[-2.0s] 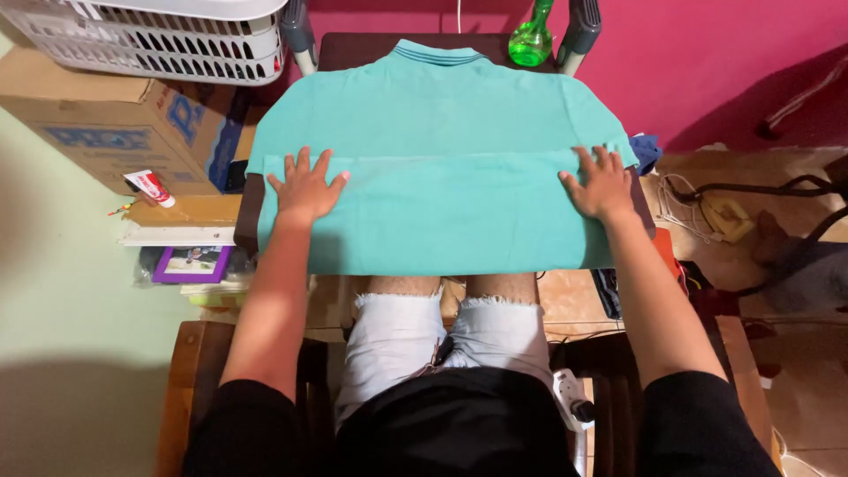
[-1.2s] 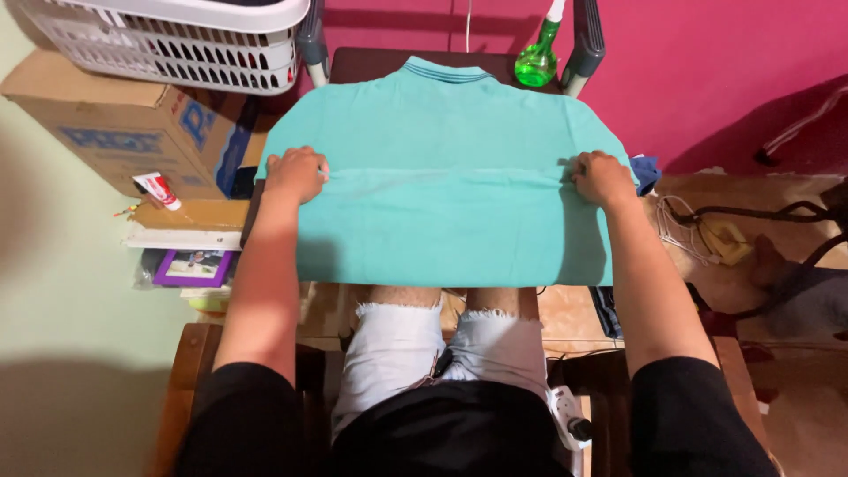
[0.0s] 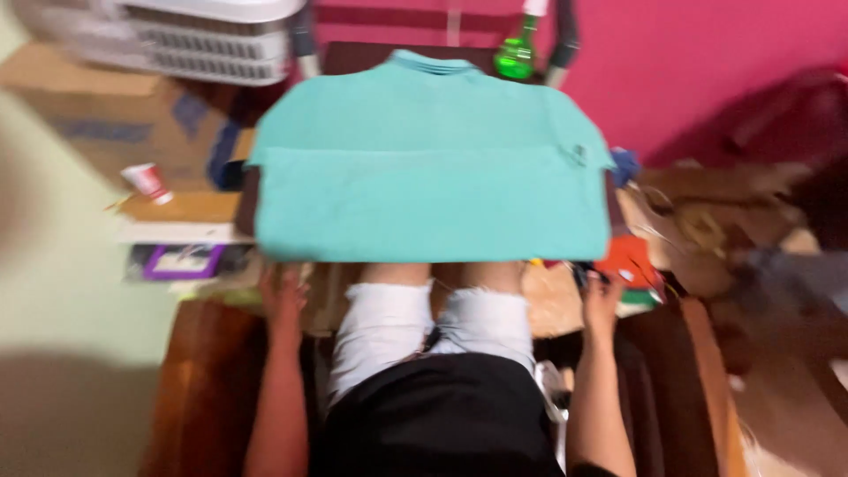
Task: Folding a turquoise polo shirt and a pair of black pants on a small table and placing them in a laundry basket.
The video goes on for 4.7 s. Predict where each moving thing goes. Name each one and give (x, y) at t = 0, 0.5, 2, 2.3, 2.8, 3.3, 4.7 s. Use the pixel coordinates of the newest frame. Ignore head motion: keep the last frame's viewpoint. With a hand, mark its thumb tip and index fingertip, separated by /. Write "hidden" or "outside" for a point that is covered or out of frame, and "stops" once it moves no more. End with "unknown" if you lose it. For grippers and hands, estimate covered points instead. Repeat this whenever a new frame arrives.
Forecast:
turquoise polo shirt: (431, 163) (426, 171) (436, 174) stops
dark wooden sliding tray: hidden hidden hidden hidden (441, 288) (441, 314) (462, 326)
black smartphone: hidden hidden hidden hidden (545, 288) (545, 288) (554, 305)
left hand: (289, 272)/(268, 267) (266, 264)/(253, 261) (334, 255)/(339, 249) (336, 238)/(335, 235) (337, 299)/(341, 307) (337, 333)/(331, 350) (380, 277)/(388, 271)
right hand: (594, 272)/(609, 267) (588, 259)/(591, 260) (545, 258)/(538, 259) (546, 244)/(541, 247) (555, 283)/(553, 293) (568, 334)/(576, 347) (536, 323)/(577, 295)

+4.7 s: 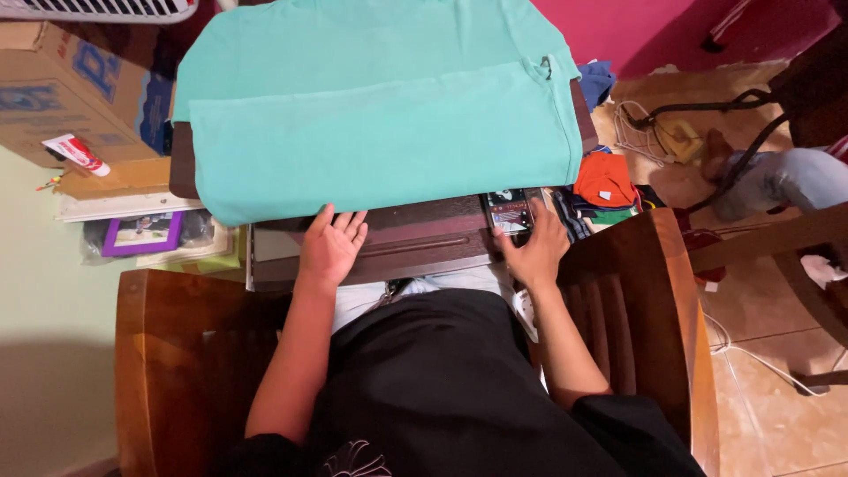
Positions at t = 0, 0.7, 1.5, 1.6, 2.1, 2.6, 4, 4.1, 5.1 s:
left hand: (331, 206)/(341, 200) (285, 191)/(296, 179) (278, 189)/(295, 174) (279, 190)/(297, 176) (278, 192)/(295, 177) (276, 192)/(296, 177) (278, 200)/(294, 183) stops
right hand: (494, 232)/(532, 200) (583, 123)/(592, 120) (583, 134)/(591, 129) (583, 140)/(590, 135) (584, 144)/(592, 139) (481, 222)/(543, 178) (488, 251)/(541, 201) (487, 249)/(541, 199) (501, 231)/(518, 206)

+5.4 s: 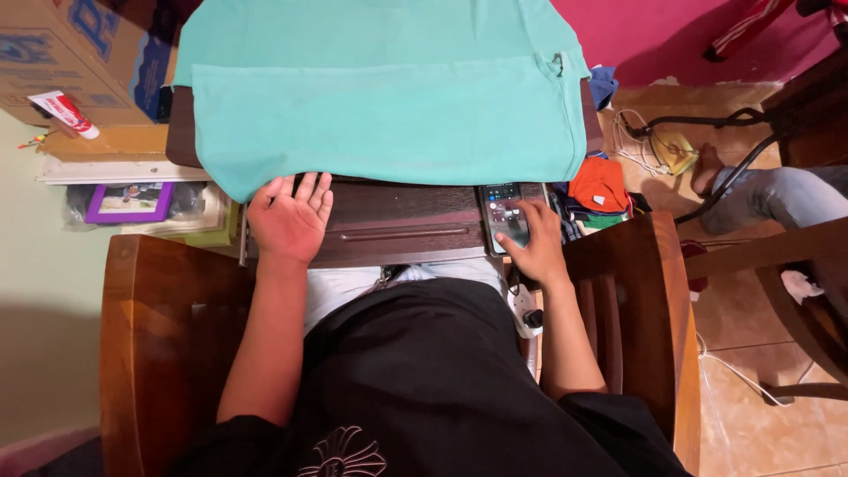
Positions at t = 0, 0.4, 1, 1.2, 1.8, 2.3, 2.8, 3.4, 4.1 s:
right hand: (491, 237)/(511, 205) (482, 241)/(499, 202) (484, 242)/(508, 197) (484, 250)/(504, 207) (487, 247)/(507, 203) (492, 245)/(511, 207) (507, 244)/(520, 200) (502, 244)/(520, 197) (486, 259)/(515, 195)

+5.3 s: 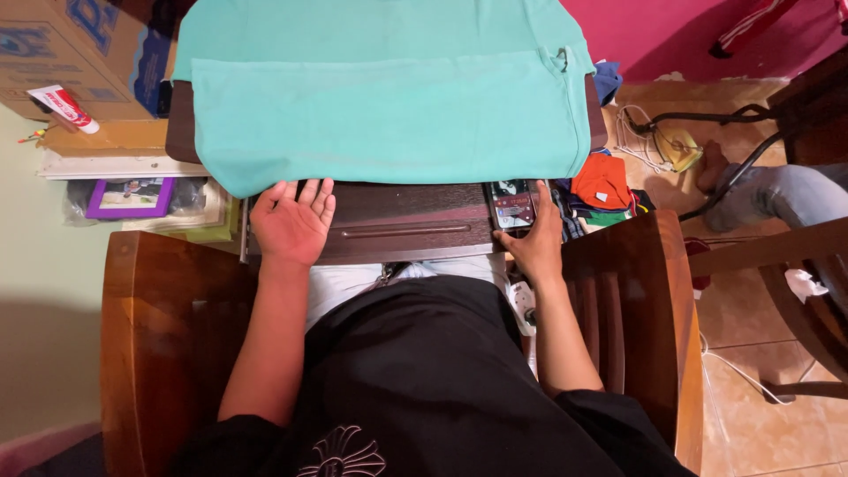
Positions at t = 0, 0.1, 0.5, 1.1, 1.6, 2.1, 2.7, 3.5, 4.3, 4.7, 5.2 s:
turquoise polo shirt: (383, 73) (383, 72) (384, 71) (394, 67) (402, 77) (400, 78) (406, 78) (397, 92) (398, 79) (398, 77) (402, 72)
left hand: (282, 186)/(297, 168) (283, 186)/(297, 168) (283, 184)/(298, 167) (280, 184)/(288, 196) (243, 189)/(251, 203) (200, 182)/(204, 192) (213, 186)/(203, 176) (237, 100)/(202, 69) (225, 83)/(213, 72) (281, 95)/(274, 73) (260, 97)/(269, 85)
right hand: (494, 236)/(541, 179) (494, 234)/(537, 184) (439, 266)/(435, 267) (423, 202)/(423, 188) (559, 189)/(560, 187) (594, 170)/(596, 171) (603, 165)/(608, 158) (583, 90)/(604, 71) (591, 73)/(604, 45) (551, 75)/(554, 54) (563, 67)/(560, 48)

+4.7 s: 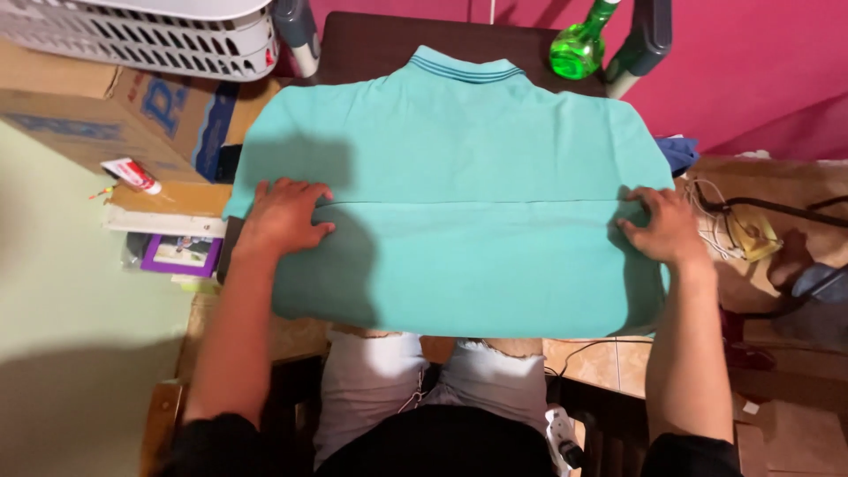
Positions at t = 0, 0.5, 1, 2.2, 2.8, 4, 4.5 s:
left hand: (329, 227)/(326, 201) (307, 241)/(319, 218) (304, 233)/(300, 203) (263, 210)/(261, 202) (219, 199)/(243, 210) (334, 161)/(320, 119) (357, 173)/(337, 140)
right hand: (623, 224)/(630, 199) (640, 230)/(639, 201) (647, 223)/(642, 205) (670, 216)/(676, 198) (669, 213)/(645, 232) (622, 179)/(632, 145) (578, 189)/(598, 159)

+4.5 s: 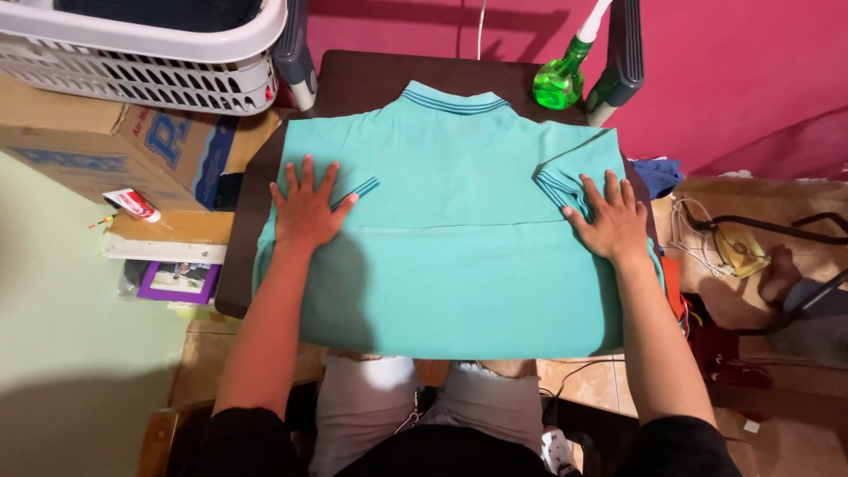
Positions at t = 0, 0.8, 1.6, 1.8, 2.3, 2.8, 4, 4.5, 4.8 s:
turquoise polo shirt: (453, 229) (448, 235) (448, 264) (449, 273) (458, 237) (439, 246) (412, 239) (407, 235) (404, 231)
left hand: (354, 198)/(335, 167) (262, 317)/(243, 306) (263, 353)/(256, 338) (253, 361)/(251, 344) (397, 356)/(370, 339) (659, 241)/(638, 228) (465, 179)/(474, 167) (446, 172)/(448, 137) (438, 171)/(434, 135)
right hand: (565, 209)/(583, 180) (644, 332)/(631, 320) (644, 348)/(657, 349) (645, 357)/(658, 358) (638, 349)/(647, 342) (608, 363)/(619, 368) (488, 396)/(494, 399) (470, 395)/(469, 396) (465, 394)/(465, 400)

